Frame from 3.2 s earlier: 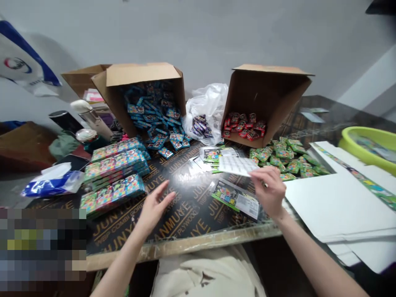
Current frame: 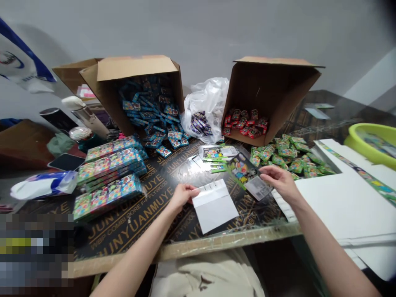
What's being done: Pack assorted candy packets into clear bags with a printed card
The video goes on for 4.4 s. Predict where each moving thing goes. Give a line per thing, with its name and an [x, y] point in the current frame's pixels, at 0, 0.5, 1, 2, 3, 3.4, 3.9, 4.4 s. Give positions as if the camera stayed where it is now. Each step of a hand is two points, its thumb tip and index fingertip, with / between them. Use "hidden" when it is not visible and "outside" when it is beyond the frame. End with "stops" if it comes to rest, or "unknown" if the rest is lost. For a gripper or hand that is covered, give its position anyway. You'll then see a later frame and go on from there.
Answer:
white sticker sheet: [214, 205] [229, 197] stops
clear bag with printed card: [249, 177] [240, 201] [248, 204] stops
clear bag with printed card: hidden hidden [223, 164] [174, 197] [172, 245] [170, 246] [170, 240] [163, 244]
left hand: [201, 192]/[197, 194] [215, 188]/[213, 187] [209, 186]/[207, 181] [178, 190]/[188, 177] [173, 221]/[182, 214] [186, 251]/[194, 214] [176, 216]/[184, 214] [185, 243]/[189, 208]
right hand: [258, 177]/[257, 173] [240, 191]/[241, 187] [224, 177]/[224, 163] [187, 191]/[174, 179] [185, 207]/[199, 175] [183, 228]/[191, 216] [186, 197]/[190, 174] [179, 217]/[183, 205]

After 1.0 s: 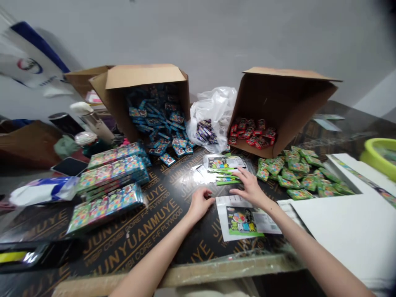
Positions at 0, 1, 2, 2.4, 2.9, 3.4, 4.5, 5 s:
clear bag with printed card: [230, 177] [179, 216] [175, 277] [172, 280] [173, 270] [165, 278] [177, 259] [188, 221]
left hand: [214, 200]/[212, 195] [184, 209]/[194, 192] [176, 247]/[186, 236] [192, 291]/[200, 239] [180, 239]/[188, 236] [190, 278]/[195, 231] [178, 239]/[187, 236] [183, 216]/[184, 213]
right hand: [231, 191]/[231, 176] [194, 214]/[179, 196] [191, 230]/[206, 191] [188, 257]/[197, 241] [192, 218]/[197, 190] [184, 244]/[188, 229] [190, 218]/[186, 205] [189, 230]/[185, 222]

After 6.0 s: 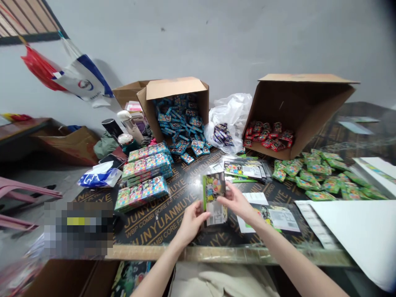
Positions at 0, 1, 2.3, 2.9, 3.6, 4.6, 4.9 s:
clear bag with printed card: [215, 199] [218, 219] [206, 214] [185, 206] [183, 204] [186, 219] [186, 213]
blue candy packet: [187, 158] [187, 158] [187, 158] [185, 157] [205, 196] [217, 212] [219, 209]
left hand: [212, 214]/[213, 205] [215, 202]/[214, 198] [191, 198]/[195, 192] [165, 209]/[165, 208] [206, 198]/[211, 203] [203, 231]/[201, 200] [201, 227]/[197, 194]
right hand: [218, 196]/[217, 186] [227, 201]/[224, 196] [221, 221]/[216, 200] [186, 164]/[188, 154] [209, 214]/[206, 185] [222, 229]/[214, 201] [226, 225]/[216, 198]

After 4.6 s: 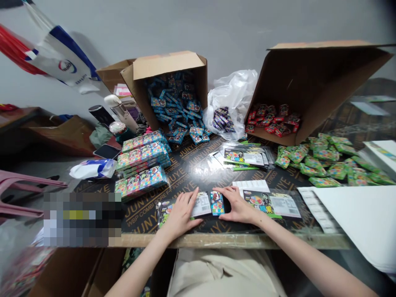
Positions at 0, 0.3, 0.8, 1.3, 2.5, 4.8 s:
clear bag with printed card: [184, 210] [184, 204] [191, 192] [193, 183] [188, 189] hidden
blue candy packet: [217, 203] [219, 201] [213, 182] hidden hidden hidden
bunch of purple candy packets: hidden hidden hidden [221, 124] [207, 163] [209, 165]
left hand: [202, 220]/[200, 190] [201, 216]/[196, 184] [204, 205]/[196, 173] [206, 197]/[204, 168] [204, 156]/[201, 154] unknown
right hand: [222, 217]/[213, 191] [226, 214]/[215, 188] [218, 201]/[219, 171] [216, 131]/[220, 118] [205, 178]/[211, 145] [267, 135]/[270, 128]

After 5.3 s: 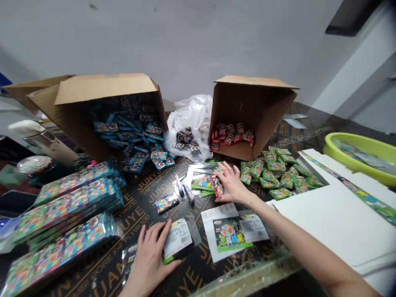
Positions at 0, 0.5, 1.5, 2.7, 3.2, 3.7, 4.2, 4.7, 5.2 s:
clear bag with printed card: [164, 246] [150, 272] [160, 252] [136, 295] [150, 265] [146, 289] [166, 290] [168, 291] outside
red candy packet: hidden [193, 253] [194, 235] hidden hidden hidden hidden hidden hidden
green candy packet: hidden hidden hidden [187, 260] [200, 229] hidden hidden hidden hidden
left hand: [177, 254]/[173, 221] [189, 244]/[191, 255] [170, 263]/[160, 222] [193, 251]/[188, 255] [170, 276]/[167, 228] outside/[161, 234] [154, 254]/[165, 240] [156, 248]/[158, 238] [171, 248]/[173, 241]
right hand: [217, 203]/[213, 175] [201, 275]/[186, 230] [196, 251]/[192, 218] [199, 281]/[191, 233] [202, 246]/[199, 215] unknown

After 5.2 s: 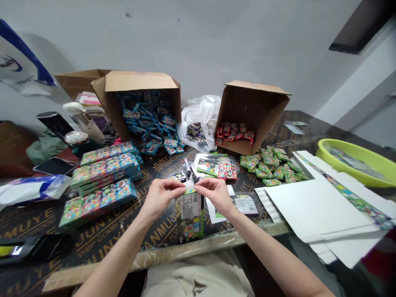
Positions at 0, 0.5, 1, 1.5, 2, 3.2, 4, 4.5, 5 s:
clear bag with printed card: [191, 214] [195, 213] [192, 210] [192, 212] [190, 213] [190, 213] [187, 217] [182, 213] [161, 214]
left hand: [187, 190]/[187, 188] [188, 198]/[195, 195] [188, 192]/[185, 193] [187, 193]/[186, 196] [186, 195]/[186, 197] [186, 196]/[186, 198] [185, 198]/[186, 199] [176, 194]/[180, 188] [175, 233]/[180, 209]
right hand: [196, 189]/[195, 186] [210, 191]/[206, 177] [229, 175]/[227, 172] [221, 187]/[219, 186] [222, 188]/[220, 187] [226, 187]/[224, 189] [183, 192]/[190, 191] [199, 178]/[197, 174] [213, 190]/[214, 188]

